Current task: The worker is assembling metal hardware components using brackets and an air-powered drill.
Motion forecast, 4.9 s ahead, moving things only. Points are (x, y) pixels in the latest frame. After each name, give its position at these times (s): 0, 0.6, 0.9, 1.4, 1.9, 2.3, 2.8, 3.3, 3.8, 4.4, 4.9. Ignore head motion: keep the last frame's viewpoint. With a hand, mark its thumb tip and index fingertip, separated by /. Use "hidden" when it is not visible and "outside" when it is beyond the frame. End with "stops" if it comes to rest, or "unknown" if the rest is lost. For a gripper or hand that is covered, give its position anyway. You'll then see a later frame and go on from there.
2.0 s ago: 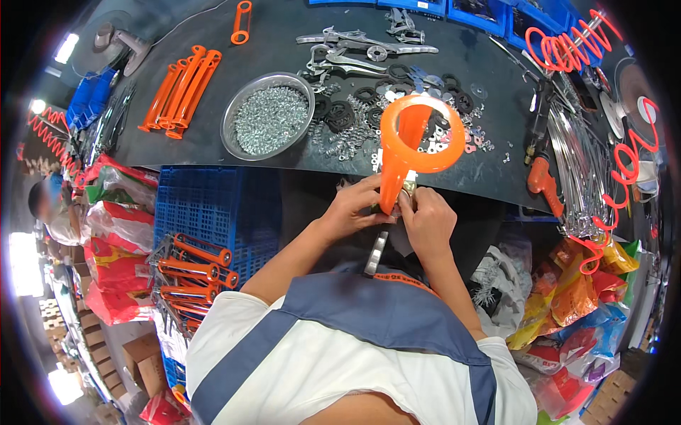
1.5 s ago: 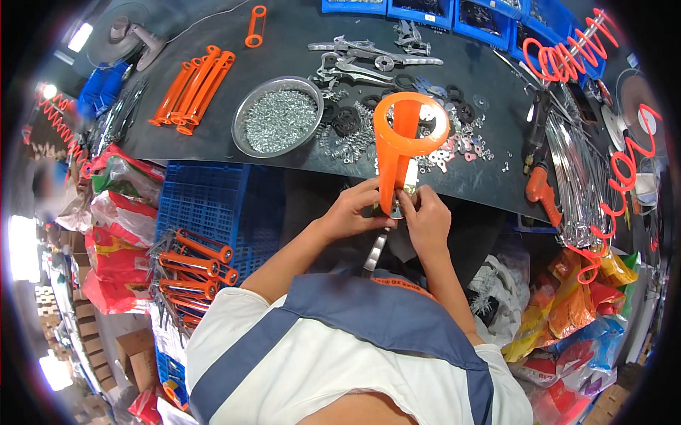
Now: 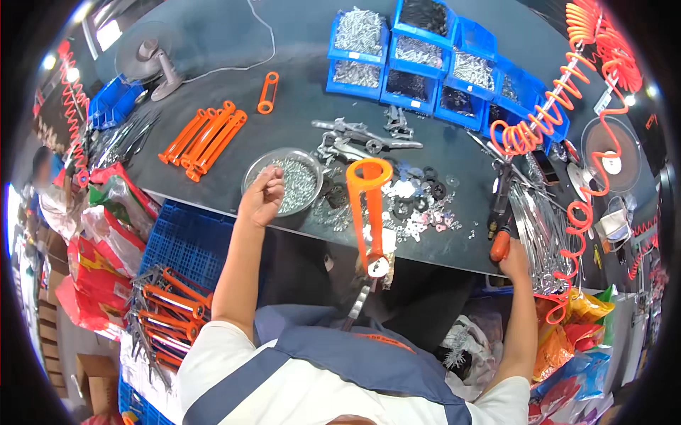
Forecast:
orange-framed caulking gun: (371, 234) (371, 234) (371, 234) (371, 234) (374, 236) (388, 257) (381, 250) (378, 249) (383, 248) stops
orange air drill: (501, 245) (474, 277) (439, 276) (435, 286) (450, 278) (427, 266) (403, 247) (401, 247) (405, 248) (441, 296) (429, 293)
left hand: (269, 170)/(273, 167) (339, 247)/(349, 250) (341, 250)/(351, 255) (349, 251)/(356, 264) (371, 290)/(377, 277) (374, 286)/(379, 280) (373, 285)/(380, 280) (375, 284)/(376, 281) (374, 286)/(379, 280) (330, 269)/(339, 268) (343, 272)/(347, 278)
right hand: (503, 254)/(506, 242) (460, 300)/(454, 271) (428, 304)/(416, 284) (420, 312)/(415, 289) (437, 304)/(436, 277) (429, 291)/(419, 271) (419, 268)/(424, 269) (421, 271)/(420, 265) (421, 267)/(426, 265) (430, 325)/(428, 304) (415, 321)/(412, 300)

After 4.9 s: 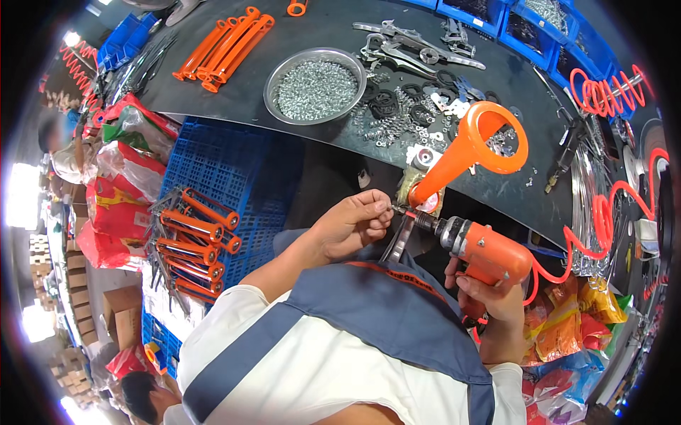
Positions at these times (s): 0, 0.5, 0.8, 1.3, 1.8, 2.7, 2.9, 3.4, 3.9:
orange-framed caulking gun: (441, 175) (441, 175) (441, 175) (441, 175) (442, 185) (433, 171) (433, 171) (440, 178) (409, 185)
orange air drill: (490, 255) (487, 260) (484, 261) (488, 267) (488, 232) (565, 204) (552, 202) (561, 213) (561, 213)
left hand: (384, 199)/(387, 207) (379, 201)/(387, 208) (382, 200)/(389, 207) (386, 200)/(391, 219) (424, 217)/(423, 180) (356, 100)/(340, 70) (399, 184)/(421, 136) (445, 192)/(443, 169) (422, 209)/(432, 185)
right hand: (459, 278)/(460, 250) (458, 285)/(459, 252) (455, 283)/(457, 253) (460, 286)/(462, 263) (474, 264)/(474, 229) (566, 217)/(566, 213) (552, 212)/(558, 201) (411, 215)/(395, 215) (405, 220)/(418, 209)

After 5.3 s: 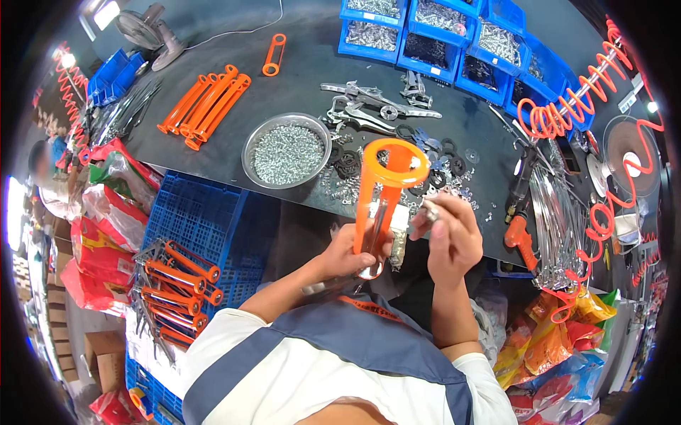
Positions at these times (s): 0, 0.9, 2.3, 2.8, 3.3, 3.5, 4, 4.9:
orange-framed caulking gun: (375, 223) (412, 242) (379, 231) (385, 226) (394, 212) (397, 208) (401, 215) (400, 214)
black pneumatic screwdriver: (520, 183) (520, 183) (527, 169) (533, 197) (524, 192) (522, 191) (575, 101) (482, 102)
small metal push disc: (430, 209) (417, 231) hidden hidden hidden hidden hidden hidden
left hand: (376, 259)/(389, 235) (394, 275)/(399, 257) (389, 254)/(390, 225) (389, 249)/(391, 223) (392, 242)/(397, 225) (395, 241)/(399, 224) (402, 243)/(409, 220) (403, 243)/(408, 220)
right hand: (430, 215)/(429, 203) (414, 235)/(425, 217) (523, 178)/(540, 179) (522, 186)/(530, 180) (506, 184)/(516, 178) (505, 183)/(514, 179) (552, 74)/(549, 42) (431, 123)/(434, 107)

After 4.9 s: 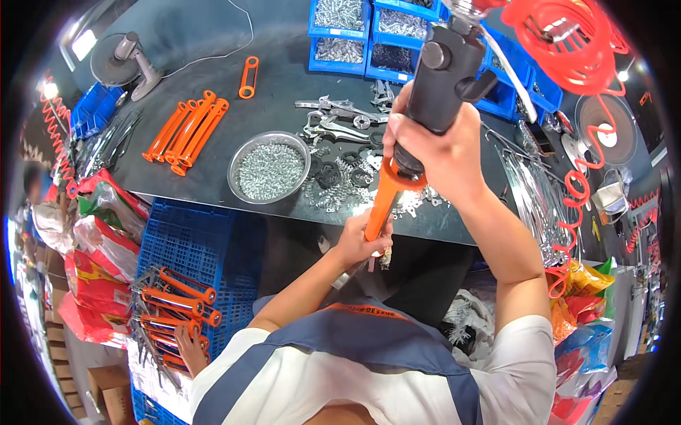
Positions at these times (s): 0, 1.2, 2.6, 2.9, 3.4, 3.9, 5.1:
orange-framed caulking gun: (381, 212) (262, 214) (168, 266) stops
black pneumatic screwdriver: (434, 96) (495, 178) stops
silver caulking gun handle: (337, 131) (337, 131) (339, 127) (366, 150) (370, 213) (321, 242) (330, 240)
left hand: (389, 242)/(390, 220) (225, 209)/(265, 186) (324, 128)/(323, 123) (351, 157)/(354, 144) (365, 241)/(373, 204) (329, 246)/(325, 212) (340, 228)/(336, 220)
right hand: (395, 123)/(396, 108) (323, 224)/(330, 194) (419, 243)/(415, 240) (442, 235)/(449, 224) (384, 252)/(382, 256) (387, 189)/(386, 182) (362, 220)/(366, 211)

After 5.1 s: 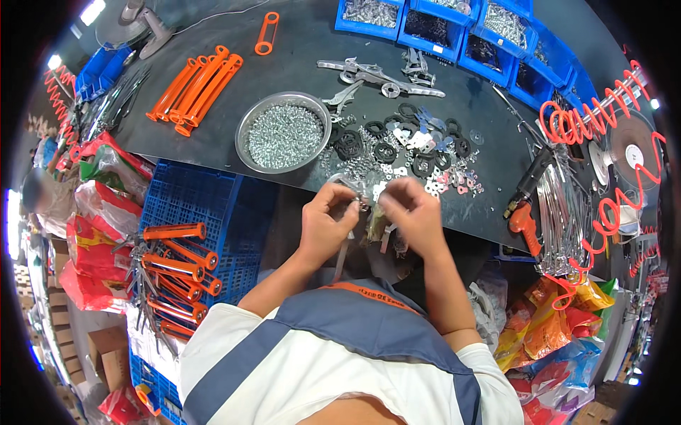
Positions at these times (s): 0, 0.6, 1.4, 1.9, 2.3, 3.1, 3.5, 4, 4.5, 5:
silver caulking gun handle: (347, 221) (335, 230) (356, 243) (329, 219) (355, 231) (342, 211) (327, 206) (321, 179) (381, 240) (344, 225)
steel push rod: hidden hidden hidden hidden (559, 225) (499, 280) (377, 208) (391, 233) (419, 280) (396, 275)
small flat metal plate: hidden (409, 128) (369, 209) hidden hidden hidden hidden hidden hidden hidden
left hand: (359, 208)/(355, 197) (335, 197)/(337, 192) (366, 208)/(366, 204) (332, 198)/(329, 175) (356, 214)/(354, 192) (351, 199)/(343, 172) (336, 196)/(319, 171) (354, 206)/(360, 178) (328, 267)/(345, 233) (366, 243)/(385, 222)
right hand: (384, 201)/(389, 192) (401, 135)/(405, 132) (375, 236)/(371, 221) (510, 197)/(513, 186) (561, 226)/(563, 225) (534, 239)/(533, 231) (423, 246)/(402, 223) (390, 245)/(391, 219) (415, 249)/(410, 236) (430, 206)/(430, 199)

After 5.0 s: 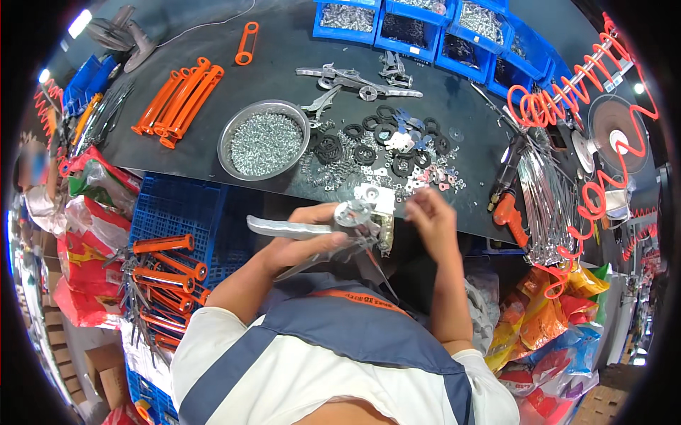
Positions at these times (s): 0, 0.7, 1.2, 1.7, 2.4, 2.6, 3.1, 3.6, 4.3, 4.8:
silver caulking gun handle: (325, 226) (337, 223) (353, 232) (357, 233) (355, 255) (348, 256) (333, 254) (342, 252) (353, 250) (367, 252)
steel push rod: (379, 271) (377, 265) (385, 266) (388, 266) (380, 278) (371, 278) (362, 275) (368, 275) (375, 276) (385, 279)
left hand: (347, 242)/(364, 220) (366, 234)/(375, 210) (377, 237)/(380, 221) (376, 244)/(375, 235) (372, 267)/(377, 260) (364, 265)/(366, 258) (348, 262)/(347, 257) (357, 261)/(357, 255) (369, 256)/(367, 252) (384, 260)/(376, 254)
right hand: (410, 203)/(411, 196) (432, 184)/(434, 180) (398, 231)/(396, 226) (395, 230)/(402, 224) (384, 260)/(382, 247) (390, 221)/(380, 210) (373, 154)/(371, 149) (352, 157)/(349, 149) (406, 151)/(405, 151) (403, 202)/(402, 196)

